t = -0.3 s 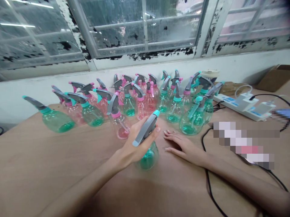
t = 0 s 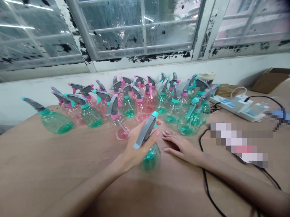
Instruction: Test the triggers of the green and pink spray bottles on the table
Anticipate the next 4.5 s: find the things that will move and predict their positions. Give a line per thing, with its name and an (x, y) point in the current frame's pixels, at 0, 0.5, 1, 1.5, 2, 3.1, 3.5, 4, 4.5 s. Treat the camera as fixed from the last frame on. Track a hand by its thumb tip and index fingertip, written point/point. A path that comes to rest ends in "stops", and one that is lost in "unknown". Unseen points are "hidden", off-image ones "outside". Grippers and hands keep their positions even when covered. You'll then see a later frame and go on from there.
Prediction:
green spray bottle: (149, 148) (149, 149) (149, 148) (149, 148) (149, 150) (148, 115) stops
green spray bottle: (190, 119) (190, 119) (190, 119) (190, 119) (190, 119) (190, 119) (190, 115) (176, 126) (147, 150)
left hand: (158, 131)/(161, 124) (158, 132)/(161, 126) (157, 132)/(159, 124) (158, 133)/(160, 122) (160, 136)/(160, 135) (156, 129)/(152, 117) (199, 121)/(189, 105) (183, 132)/(173, 115) (154, 158)/(138, 136)
right hand: (166, 151)/(162, 139) (166, 151)/(161, 139) (166, 151)/(162, 139) (166, 151)/(162, 139) (166, 151)/(162, 139) (164, 149)/(164, 134) (166, 146)/(166, 140) (168, 168)/(160, 165) (164, 181)/(163, 143)

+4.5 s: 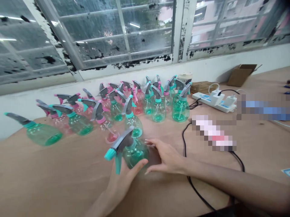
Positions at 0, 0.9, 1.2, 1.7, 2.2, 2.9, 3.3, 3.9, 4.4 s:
green spray bottle: (133, 151) (145, 157) (142, 155) (140, 150) (126, 147) (127, 148) (128, 148) stops
left hand: (138, 157)/(123, 139) (136, 198)/(129, 166) (147, 161)/(140, 130) (147, 146)/(157, 133) (129, 141)/(138, 129) (132, 141)/(143, 127) (136, 137)/(140, 134) (137, 138)/(144, 133) (135, 139)/(144, 131)
right hand: (147, 176)/(146, 143) (150, 187)/(143, 147) (149, 186)/(143, 145) (147, 171)/(139, 139) (151, 153)/(150, 137) (151, 151)/(152, 137) (152, 152)/(152, 138) (152, 151)/(150, 135) (152, 152)/(150, 136)

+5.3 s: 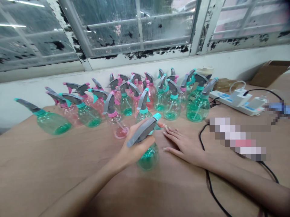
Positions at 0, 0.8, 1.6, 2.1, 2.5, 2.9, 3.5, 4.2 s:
green spray bottle: (147, 147) (147, 148) (148, 153) (147, 154) (142, 147) (147, 127) (146, 111) (142, 109)
pink spray bottle: (116, 119) (116, 119) (116, 119) (116, 119) (116, 119) (119, 118) (124, 110) (125, 111)
left hand: (152, 138)/(163, 126) (152, 138)/(163, 124) (154, 144)/(158, 141) (160, 145)/(157, 124) (121, 147)/(120, 128) (123, 133)/(111, 120) (125, 125)/(116, 117) (124, 130)/(121, 125)

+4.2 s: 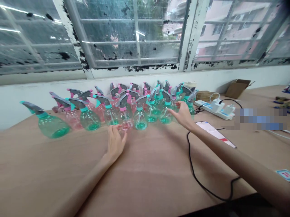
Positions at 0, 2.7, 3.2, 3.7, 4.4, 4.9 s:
green spray bottle: (166, 109) (140, 156) hidden hidden (140, 156) (140, 155)
left hand: (125, 131)/(123, 127) (144, 143)/(150, 130) unknown
right hand: (167, 109)/(173, 104) (158, 139)/(159, 135) (158, 141)/(158, 130) (159, 144)/(157, 129) stops

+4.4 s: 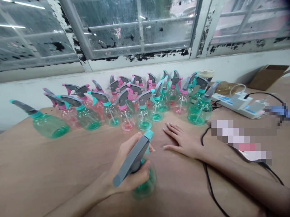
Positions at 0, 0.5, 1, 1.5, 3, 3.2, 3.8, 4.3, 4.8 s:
green spray bottle: (141, 171) (140, 169) (138, 169) (139, 170) (165, 139) (174, 117) (175, 109) stops
green spray bottle: (200, 108) (200, 108) (200, 108) (200, 108) (200, 108) (200, 108) (200, 108) (201, 108) (158, 154)
left hand: (145, 163)/(154, 150) (142, 165)/(158, 137) (144, 164)/(151, 151) (145, 164)/(157, 137) (161, 150)/(157, 125) (150, 154)/(149, 138) (148, 152)/(151, 141) (147, 152)/(151, 143) (170, 169)/(159, 133)

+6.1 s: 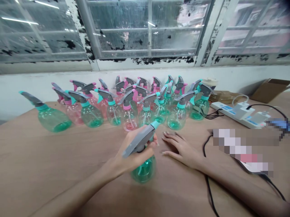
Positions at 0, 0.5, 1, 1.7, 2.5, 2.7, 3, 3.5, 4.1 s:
left hand: (155, 146)/(156, 143) (151, 147)/(161, 130) (154, 148)/(157, 144) (152, 147)/(160, 133) (155, 143)/(160, 133) (155, 144)/(161, 132) (156, 143)/(160, 135) (154, 140)/(160, 130) (154, 142)/(156, 140)

